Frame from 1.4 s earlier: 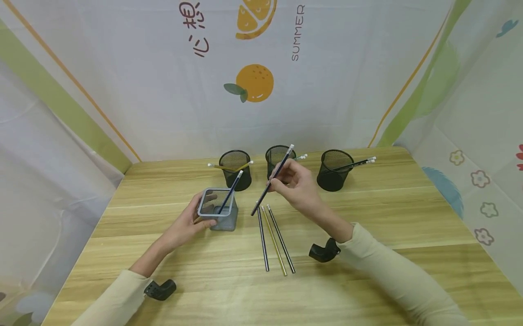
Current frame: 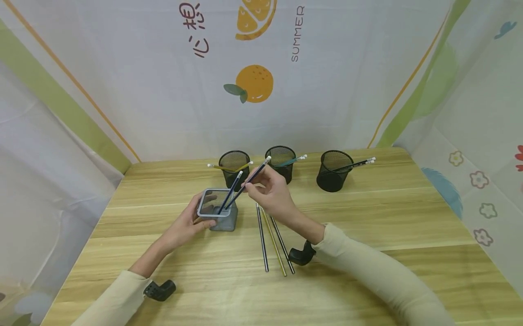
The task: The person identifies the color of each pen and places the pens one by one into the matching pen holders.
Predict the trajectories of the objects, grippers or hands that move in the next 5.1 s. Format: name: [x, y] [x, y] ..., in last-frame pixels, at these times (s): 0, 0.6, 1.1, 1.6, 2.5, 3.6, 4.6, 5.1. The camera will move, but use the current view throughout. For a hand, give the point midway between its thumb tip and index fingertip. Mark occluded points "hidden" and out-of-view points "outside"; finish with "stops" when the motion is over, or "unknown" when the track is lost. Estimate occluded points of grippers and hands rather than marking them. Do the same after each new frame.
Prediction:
dark blue pencil: [247, 184] [230, 193] stops
black pencil: [280, 239] [280, 239] [280, 239] [280, 239] [280, 239] [287, 239] [297, 236] [304, 222]
right hand: [243, 183] [238, 206] [260, 206] [269, 212] [269, 219] [272, 222] [283, 218] [295, 204]

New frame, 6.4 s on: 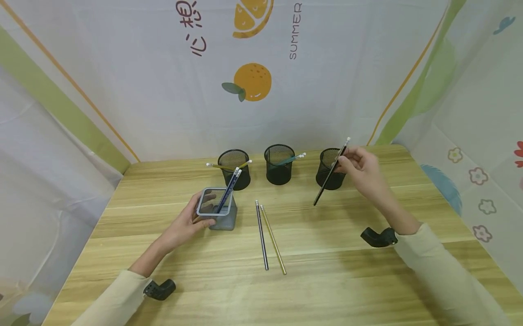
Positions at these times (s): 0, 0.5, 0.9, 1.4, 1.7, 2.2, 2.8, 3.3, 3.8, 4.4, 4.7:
black pencil: [332, 171] [365, 141] [377, 135] [383, 132] [379, 137] [370, 142] [349, 165] stops
right hand: [335, 158] [375, 132] [388, 126] [394, 124] [390, 128] [380, 134] [379, 129] [366, 131] [346, 142] [321, 169] [309, 182]

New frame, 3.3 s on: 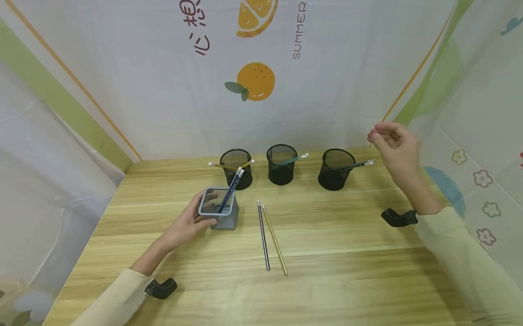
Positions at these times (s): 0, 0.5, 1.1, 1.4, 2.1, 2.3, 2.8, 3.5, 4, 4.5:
right hand: [369, 132] [349, 143] [324, 170] [312, 182] [292, 201] [290, 203] [285, 209] [277, 217] [271, 225] [273, 229]

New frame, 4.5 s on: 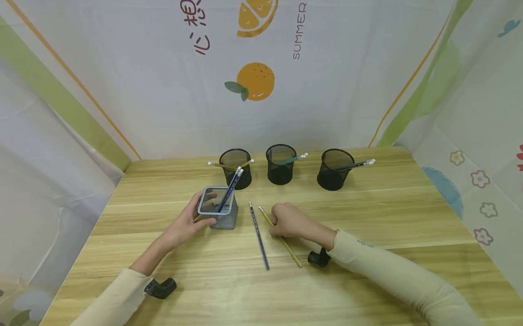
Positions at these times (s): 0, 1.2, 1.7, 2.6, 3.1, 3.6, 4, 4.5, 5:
yellow pencil: [280, 236] [291, 215] [294, 199] [294, 167] [294, 158] [289, 145] [287, 137] [283, 137] [278, 139]
right hand: [272, 229] [283, 206] [288, 189] [291, 164] [291, 155] [286, 143] [284, 137] [281, 136] [277, 136]

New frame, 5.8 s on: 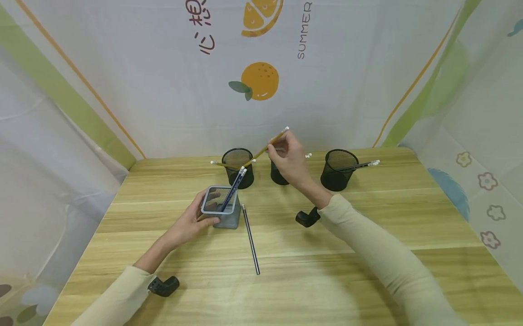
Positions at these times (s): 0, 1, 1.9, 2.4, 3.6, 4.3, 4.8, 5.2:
yellow pencil: [265, 149] [259, 151] [243, 165] stops
right hand: [266, 144] [258, 149] [259, 194] [260, 202] [250, 225] [243, 233] [250, 233] [253, 230]

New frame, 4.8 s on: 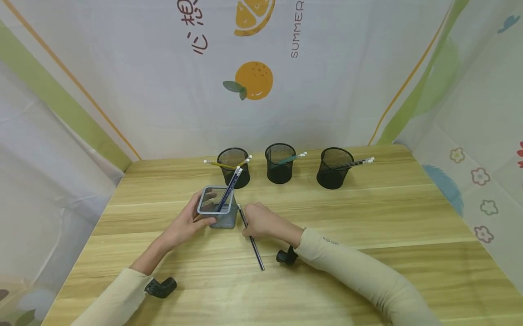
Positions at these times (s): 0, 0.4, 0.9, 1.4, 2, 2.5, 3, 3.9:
dark blue pencil: [251, 237] [254, 235] [261, 231] [265, 222] [269, 208] [268, 199] [266, 184] [266, 166]
right hand: [246, 233] [250, 230] [255, 227] [258, 216] [263, 202] [263, 194] [261, 183] [261, 165]

